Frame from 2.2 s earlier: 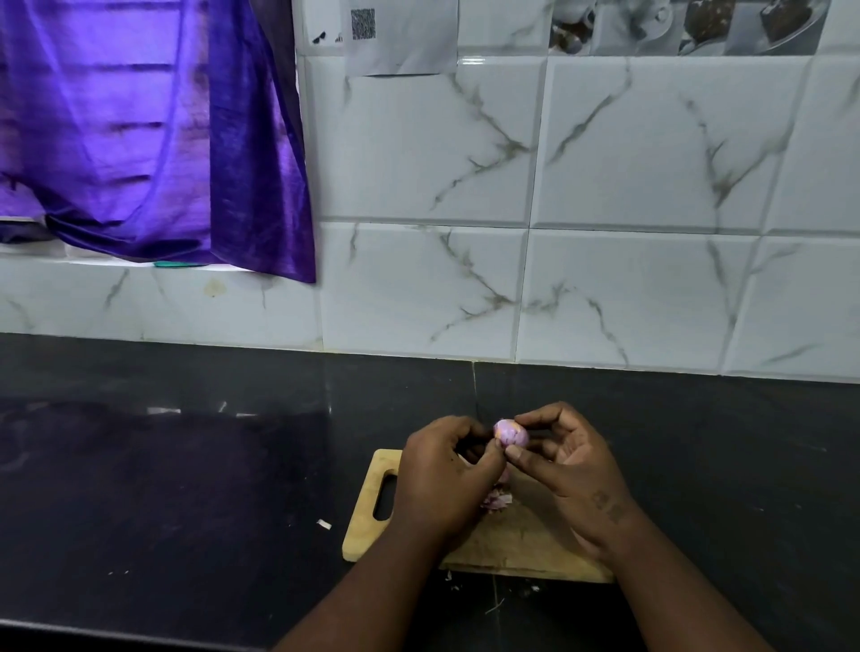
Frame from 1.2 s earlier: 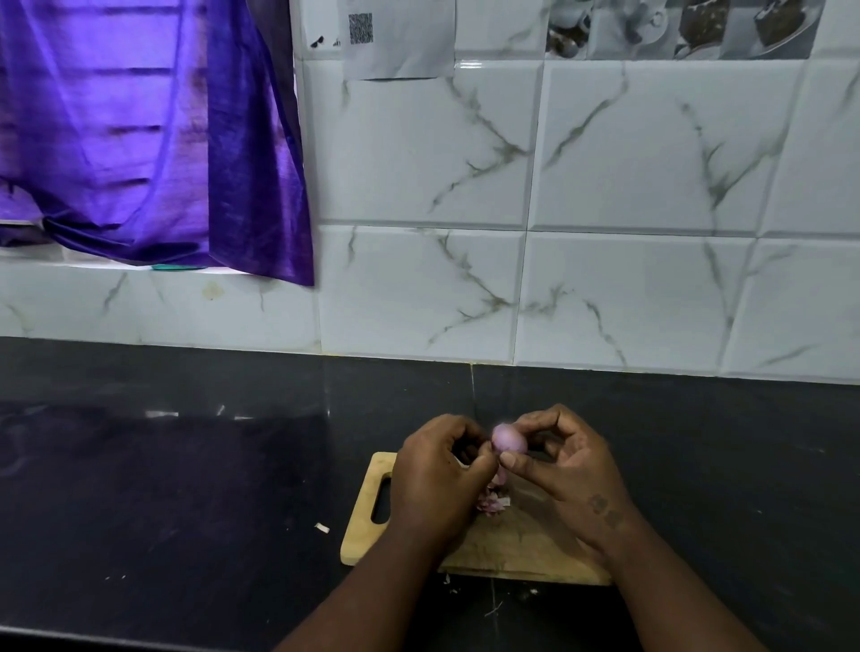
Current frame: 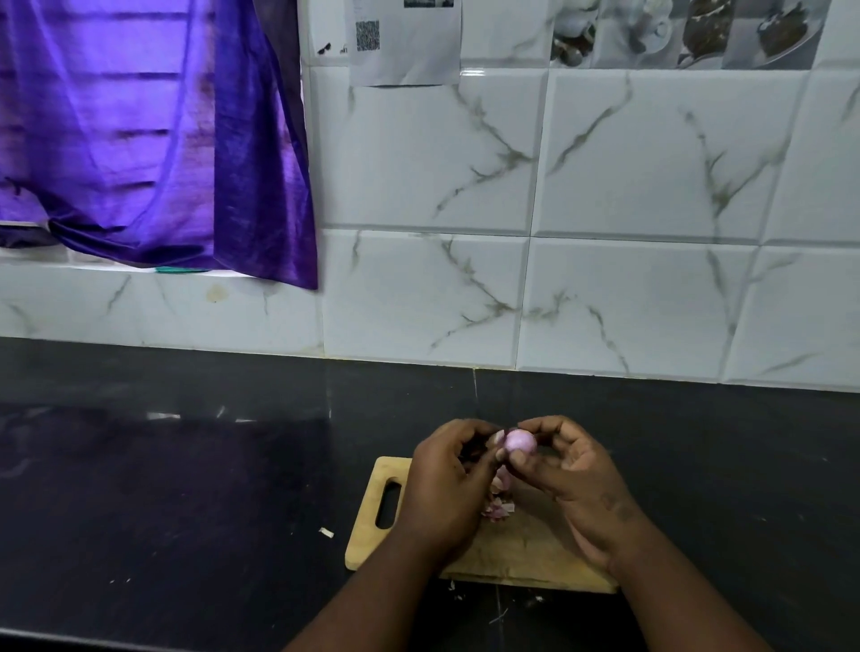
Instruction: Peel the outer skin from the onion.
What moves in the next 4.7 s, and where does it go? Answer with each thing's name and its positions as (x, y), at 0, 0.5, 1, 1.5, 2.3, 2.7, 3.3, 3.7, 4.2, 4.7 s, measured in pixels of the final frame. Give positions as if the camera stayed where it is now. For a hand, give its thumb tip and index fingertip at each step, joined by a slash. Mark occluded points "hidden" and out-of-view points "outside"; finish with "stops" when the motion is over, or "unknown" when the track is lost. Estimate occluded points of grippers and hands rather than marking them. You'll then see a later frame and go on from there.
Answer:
small purple onion: (520, 444) (509, 452) (513, 450) (503, 449) (517, 445) (513, 447) (506, 441) (509, 445) (508, 451) (514, 453)
left hand: (498, 447)/(502, 432) (479, 445)/(488, 450) (499, 446)/(500, 432) (482, 444)/(485, 451) (489, 448)/(498, 452) (495, 438)/(504, 432) (473, 434)/(485, 441) (494, 430)/(500, 430) (486, 443)/(493, 448) (499, 441)/(503, 428)
right hand: (514, 457)/(517, 433) (516, 456)/(508, 429) (515, 452)/(513, 433) (506, 458)/(506, 431) (513, 457)/(515, 429) (506, 475)/(520, 414) (505, 470)/(511, 436) (503, 468)/(511, 436) (504, 481)/(517, 450) (505, 471)/(519, 449)

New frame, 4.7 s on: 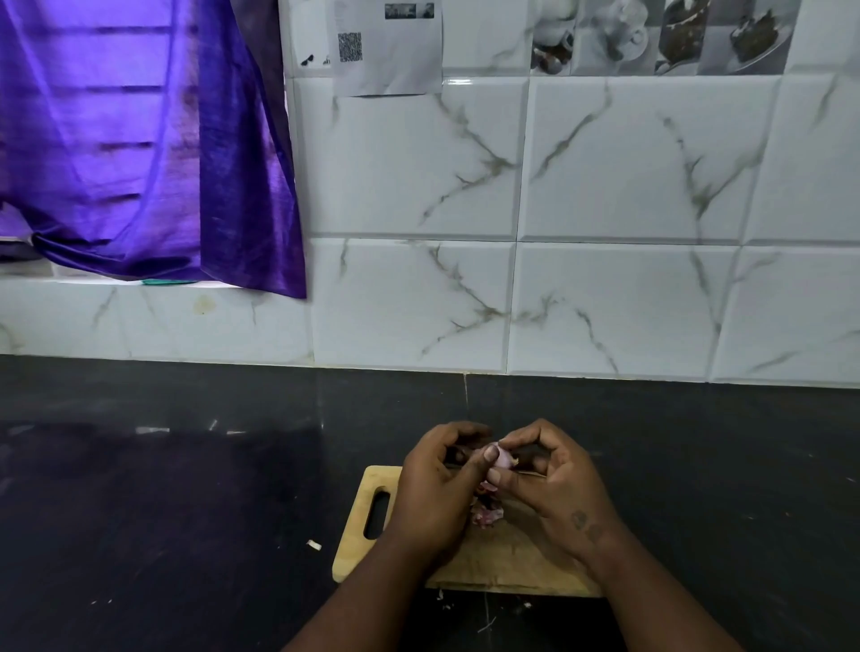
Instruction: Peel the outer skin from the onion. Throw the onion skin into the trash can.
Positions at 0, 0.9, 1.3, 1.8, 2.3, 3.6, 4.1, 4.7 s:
small purple onion: (501, 458) (502, 447) (499, 451) (512, 445) (503, 449) (510, 464) (533, 449) (484, 457)
left hand: (486, 448)/(490, 434) (461, 441)/(478, 423) (469, 447)/(481, 446) (467, 450)/(481, 460) (485, 456)/(496, 428) (494, 462)/(498, 452) (429, 421)/(449, 443) (446, 421)/(489, 466)
right hand: (493, 477)/(506, 454) (500, 459)/(504, 428) (497, 460)/(500, 428) (511, 453)/(515, 430) (514, 441)/(504, 448) (496, 475)/(502, 453) (522, 456)/(531, 449) (494, 435)/(477, 466)

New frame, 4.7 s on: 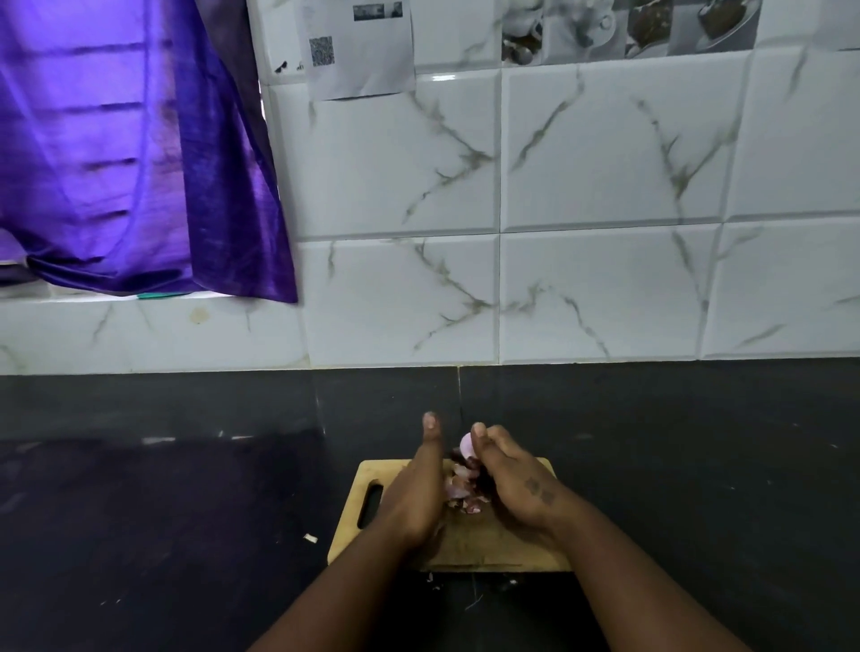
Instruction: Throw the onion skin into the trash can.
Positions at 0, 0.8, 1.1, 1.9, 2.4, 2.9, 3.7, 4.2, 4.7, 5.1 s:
small purple onion: (469, 445) (503, 430) (517, 430) (511, 443) (485, 485) outside outside outside (420, 472) (523, 432)
pile of onion skins: (464, 489) (493, 483) (500, 483) hidden hidden outside outside outside stops
left hand: (427, 413)/(474, 453) (515, 493)/(477, 423) (508, 493)/(504, 472) (509, 490)/(496, 504) (392, 457)/(408, 465) outside outside outside (358, 561)/(380, 525) (456, 532)/(461, 497)
right hand: (477, 424)/(464, 454) (514, 404)/(488, 426) (532, 410)/(503, 427) (525, 419)/(493, 441) (512, 472)/(440, 466) (245, 620)/(116, 640) outside outside (430, 448)/(410, 462) (538, 414)/(512, 425)

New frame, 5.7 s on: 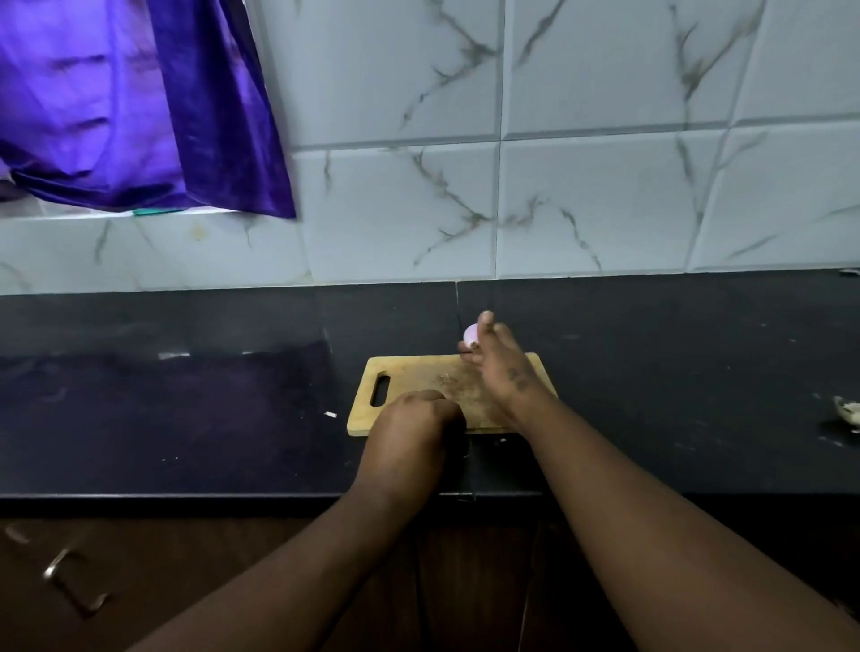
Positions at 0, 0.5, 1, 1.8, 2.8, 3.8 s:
small purple onion: (473, 336) (437, 364) (117, 636) outside outside (452, 374)
left hand: (445, 430)/(460, 428) (408, 392)/(406, 383) outside outside outside (429, 371)/(432, 344)
right hand: (484, 302)/(464, 332) (452, 338)/(422, 363) (151, 595)/outside outside outside (445, 389)/(450, 352)

